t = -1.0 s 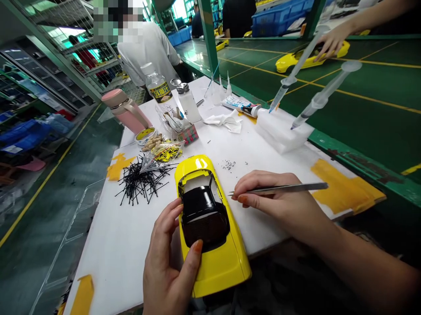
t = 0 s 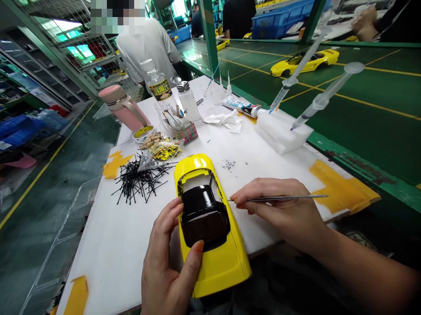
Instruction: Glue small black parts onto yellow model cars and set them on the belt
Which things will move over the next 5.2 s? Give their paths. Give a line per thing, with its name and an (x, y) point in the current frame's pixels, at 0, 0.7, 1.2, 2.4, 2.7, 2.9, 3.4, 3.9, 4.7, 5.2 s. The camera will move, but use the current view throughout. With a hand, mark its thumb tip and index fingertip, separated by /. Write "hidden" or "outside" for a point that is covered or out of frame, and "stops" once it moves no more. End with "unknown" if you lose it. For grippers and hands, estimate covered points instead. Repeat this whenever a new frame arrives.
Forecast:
yellow model car with black roof: (209, 224) (209, 224) (209, 224) (209, 223) (208, 223) (209, 224) (209, 224) (207, 219) (211, 207) (209, 210)
metal tweezers: (279, 199) (279, 199) (279, 199) (278, 198) (279, 198) (278, 198) (279, 199) (253, 119) (198, 91) (177, 80)
white wiping cloth: (223, 120) (223, 120) (223, 120) (223, 120) (223, 120) (223, 120) (223, 120) (223, 120) (215, 109) (206, 105)
left hand: (194, 236)/(182, 206) (194, 236)/(183, 205) (193, 236)/(184, 206) (194, 234)/(186, 207) (194, 234)/(187, 207) (194, 235)/(187, 208) (193, 235)/(187, 207) (197, 237)/(188, 209) (204, 230)/(196, 209) unknown
right hand: (239, 200)/(234, 207) (239, 200)/(236, 207) (239, 199)/(234, 207) (239, 200)/(234, 207) (239, 199)/(236, 206) (240, 199)/(235, 207) (239, 199)/(235, 207) (237, 132)/(231, 135) (192, 71)/(199, 72) (181, 89)/(186, 85)

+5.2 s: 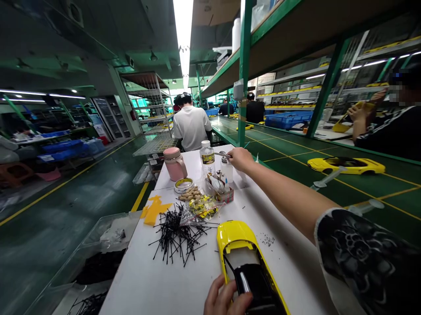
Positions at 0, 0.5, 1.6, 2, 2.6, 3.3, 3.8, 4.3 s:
yellow model car with black roof: (255, 298) (257, 302) (257, 312) (255, 311) (254, 312) (254, 311) (254, 313) (254, 309)
metal tweezers: (222, 154) (263, 128) outside outside outside outside outside (337, 166)
white wiping cloth: (240, 173) (254, 146) (314, 276) (314, 276) (314, 276) (314, 276) (312, 273) (299, 192)
right hand: (224, 160)/(228, 157) (254, 141)/(248, 140) outside/(276, 288) outside/(279, 293) outside/(280, 300) outside/(280, 292) (321, 314)/(296, 294) (307, 181)/(299, 174)

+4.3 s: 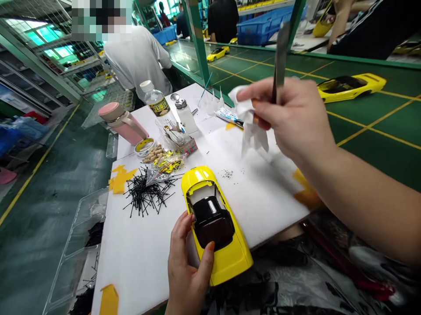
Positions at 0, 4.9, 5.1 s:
yellow model car with black roof: (213, 222) (220, 229) (220, 229)
metal tweezers: (279, 74) (183, 209) (217, 205)
white wiping cloth: (250, 123) (226, 140) (226, 140)
right hand: (251, 106)/(239, 98) (188, 211)/(194, 209) (209, 203)/(216, 207)

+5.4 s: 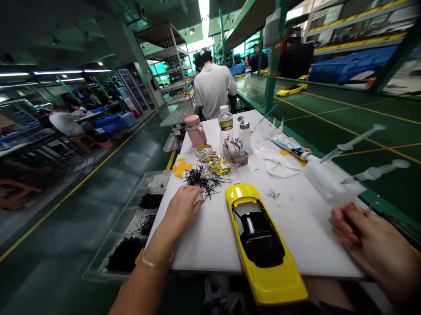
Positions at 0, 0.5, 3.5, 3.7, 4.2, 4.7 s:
metal tweezers: (366, 214) (368, 213) outside outside outside (351, 288)
syringe with purple tip: (374, 171) (374, 171) outside outside (374, 286) (330, 276)
left hand: (200, 198)/(205, 193) (216, 192)/(213, 194) (260, 255)/(271, 236) (256, 244)/(268, 226) (227, 202)/(234, 190) (226, 200)/(230, 193)
right hand: (337, 200)/(337, 222) (332, 207)/(337, 227) outside outside (390, 278)/(370, 313) (345, 269)/(348, 312)

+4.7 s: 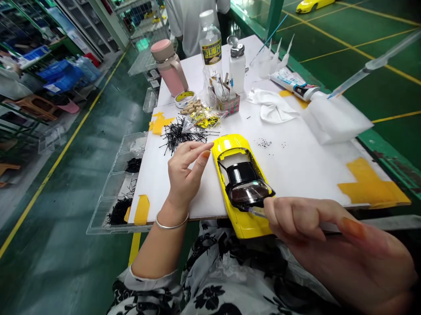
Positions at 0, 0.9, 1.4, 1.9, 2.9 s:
metal tweezers: (349, 229) (387, 227) (391, 217) (420, 223) (371, 171)
syringe with purple tip: (332, 222) (367, 215) (379, 203) (363, 219) (351, 171)
right hand: (356, 214)/(331, 247) (416, 202)/(381, 238) (408, 187)/(381, 225) (373, 223)/(358, 249) (406, 149)/(363, 184)

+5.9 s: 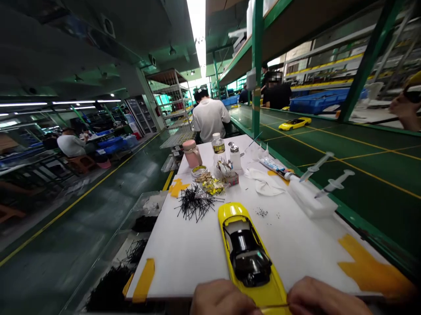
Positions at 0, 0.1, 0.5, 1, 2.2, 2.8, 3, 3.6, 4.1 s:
metal tweezers: hidden hidden (325, 313) (307, 308) outside (349, 267) (352, 266) (301, 212) (290, 211)
thin black plastic strip: hidden (271, 296) (267, 284) (260, 279) (261, 276) hidden hidden hidden hidden

